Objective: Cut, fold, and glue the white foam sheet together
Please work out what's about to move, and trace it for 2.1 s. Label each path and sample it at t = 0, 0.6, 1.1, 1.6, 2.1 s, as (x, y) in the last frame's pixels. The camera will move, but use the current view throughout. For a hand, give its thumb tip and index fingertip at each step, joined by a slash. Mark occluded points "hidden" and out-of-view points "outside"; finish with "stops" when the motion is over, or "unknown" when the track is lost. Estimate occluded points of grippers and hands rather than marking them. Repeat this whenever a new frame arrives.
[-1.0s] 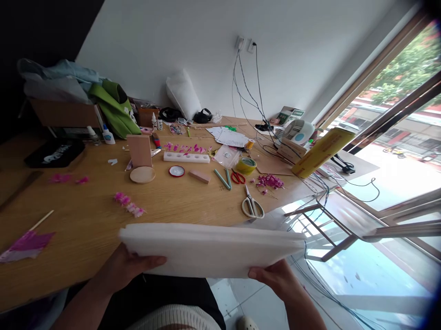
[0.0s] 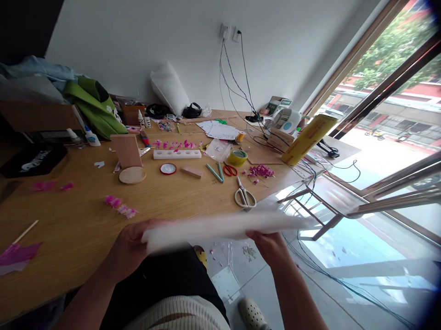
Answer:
white foam sheet with pink marks: (224, 229) (195, 211) (188, 213) stops
white foam sheet: (224, 233) (193, 213) (187, 215) stops
left hand: (165, 235)/(170, 228) (193, 229)/(200, 223) (195, 229)/(199, 223) (198, 232)/(198, 223) (193, 234)/(198, 220)
right hand: (251, 230)/(247, 220) (214, 204)/(217, 201) (193, 206)/(190, 189) (186, 203)/(179, 191) (185, 204)/(180, 192)

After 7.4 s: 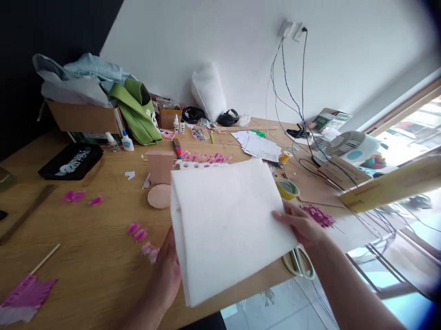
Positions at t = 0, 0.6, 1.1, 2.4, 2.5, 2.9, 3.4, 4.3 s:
white foam sheet with pink marks: (227, 225) (257, 271) (232, 270) (222, 263) (230, 263) (229, 264) (233, 262) (232, 250)
white foam sheet: (226, 226) (256, 274) (230, 272) (227, 268) stops
left hand: (178, 229)/(183, 217) (198, 294)/(210, 273) (193, 255)/(181, 223) (190, 254)/(189, 233) (189, 256)/(190, 233) (187, 259)/(200, 241) (230, 325)/(213, 269) (213, 262)/(197, 283)
right hand: (275, 212)/(263, 199) (282, 255)/(282, 232) (273, 264)/(269, 252) (272, 326)/(260, 265) (282, 287)/(268, 249) (267, 266)/(256, 253) (280, 259)/(266, 241) (260, 295)/(248, 274)

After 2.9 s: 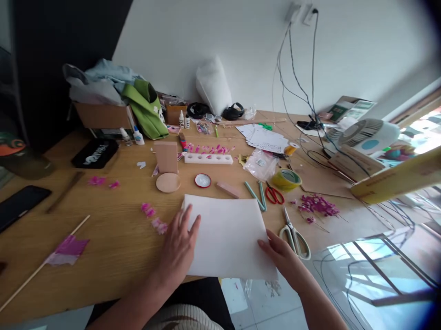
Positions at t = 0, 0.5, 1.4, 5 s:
white foam sheet with pink marks: (224, 237) (228, 235) (224, 220) hidden
left hand: (188, 230)/(200, 218) (223, 283)/(211, 241) (207, 229)/(194, 244) unknown
right hand: (257, 238)/(250, 231) (268, 231)/(261, 221) (248, 259)/(241, 245) (134, 137)/(141, 136)

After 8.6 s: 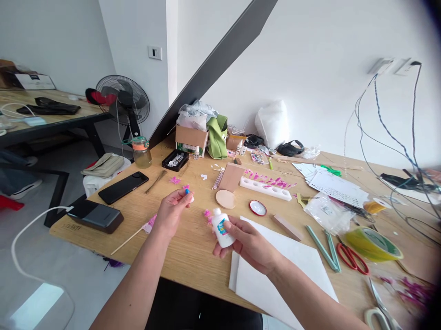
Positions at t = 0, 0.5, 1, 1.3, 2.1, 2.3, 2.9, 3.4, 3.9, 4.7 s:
white foam sheet with pink marks: (283, 273) (283, 273) (283, 273) (283, 273) (283, 273) (289, 273) (295, 222) (280, 207) (281, 225) (271, 217)
white glue bottle: (223, 229) (267, 245) (283, 258) (286, 264) outside outside (316, 286) (278, 257) (280, 256) (273, 251)
blue glue bottle cap: (188, 193) (192, 213) (195, 212) (197, 212) (198, 217) stops
left hand: (193, 195)/(192, 195) (196, 218)/(198, 216) (202, 212)/(195, 210) (201, 212)/(196, 210) outside/(285, 296) (280, 307)/(285, 294) (268, 250)/(287, 249) (246, 252)/(265, 233) (247, 257)/(274, 249) (242, 263)/(264, 249)
right hand: (225, 220)/(216, 229) (273, 249)/(257, 242) (290, 258)/(271, 250) (295, 266)/(276, 256) outside/(376, 316) outside (308, 283)/(308, 277) (275, 255)/(276, 254) (276, 253)/(288, 265) (270, 250)/(275, 256)

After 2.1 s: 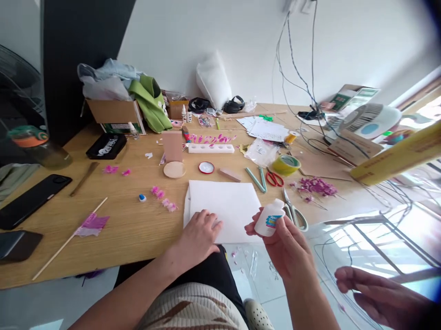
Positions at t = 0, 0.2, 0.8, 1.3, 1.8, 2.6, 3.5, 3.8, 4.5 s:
white foam sheet with pink marks: (222, 210) (229, 209) (222, 168) (206, 159) (211, 175) (206, 172) (207, 173) (208, 174) (165, 164)
white glue bottle: (269, 219) (285, 231) (241, 209) (217, 201) (218, 200) (214, 198) (212, 198) (218, 200) (228, 196)
left hand: (221, 253)/(224, 226) (219, 235)/(223, 224) (198, 200)/(213, 192) (185, 209)/(187, 187) (188, 213)/(200, 197) (188, 219)/(198, 200) (189, 220)/(200, 202) (189, 219)/(200, 203) (180, 211)/(165, 197)
right hand: (281, 216)/(265, 211) (294, 227)/(277, 222) (235, 210)/(238, 205) (214, 200)/(217, 200) (216, 199)/(224, 204) (212, 198)/(215, 201) (213, 200)/(216, 201) (218, 200)/(220, 202) (223, 195)/(229, 199)

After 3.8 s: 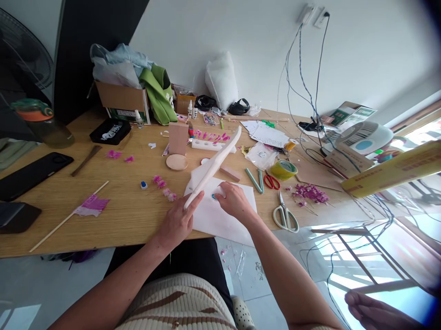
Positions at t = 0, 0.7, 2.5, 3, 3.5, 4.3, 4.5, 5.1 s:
white foam sheet with pink marks: (212, 168) (172, 153) hidden (161, 136) (180, 141) (194, 152) (211, 173) (219, 214)
white foam sheet: (220, 207) (220, 207) (227, 212) (267, 176) (271, 166) (319, 169) (270, 172) (219, 179)
white glue bottle: (218, 194) (229, 191) (276, 247) (319, 227) (331, 221) (405, 245) (327, 225) (260, 227)
left hand: (189, 210)/(203, 194) (182, 200)/(171, 184) unknown
right hand: (218, 195)/(220, 196) (224, 190)/(229, 194) (285, 247)/(276, 238) (327, 229)/(319, 220) (339, 223)/(334, 215) (404, 249)/(393, 240) (332, 229)/(323, 219) (262, 231)/(262, 218)

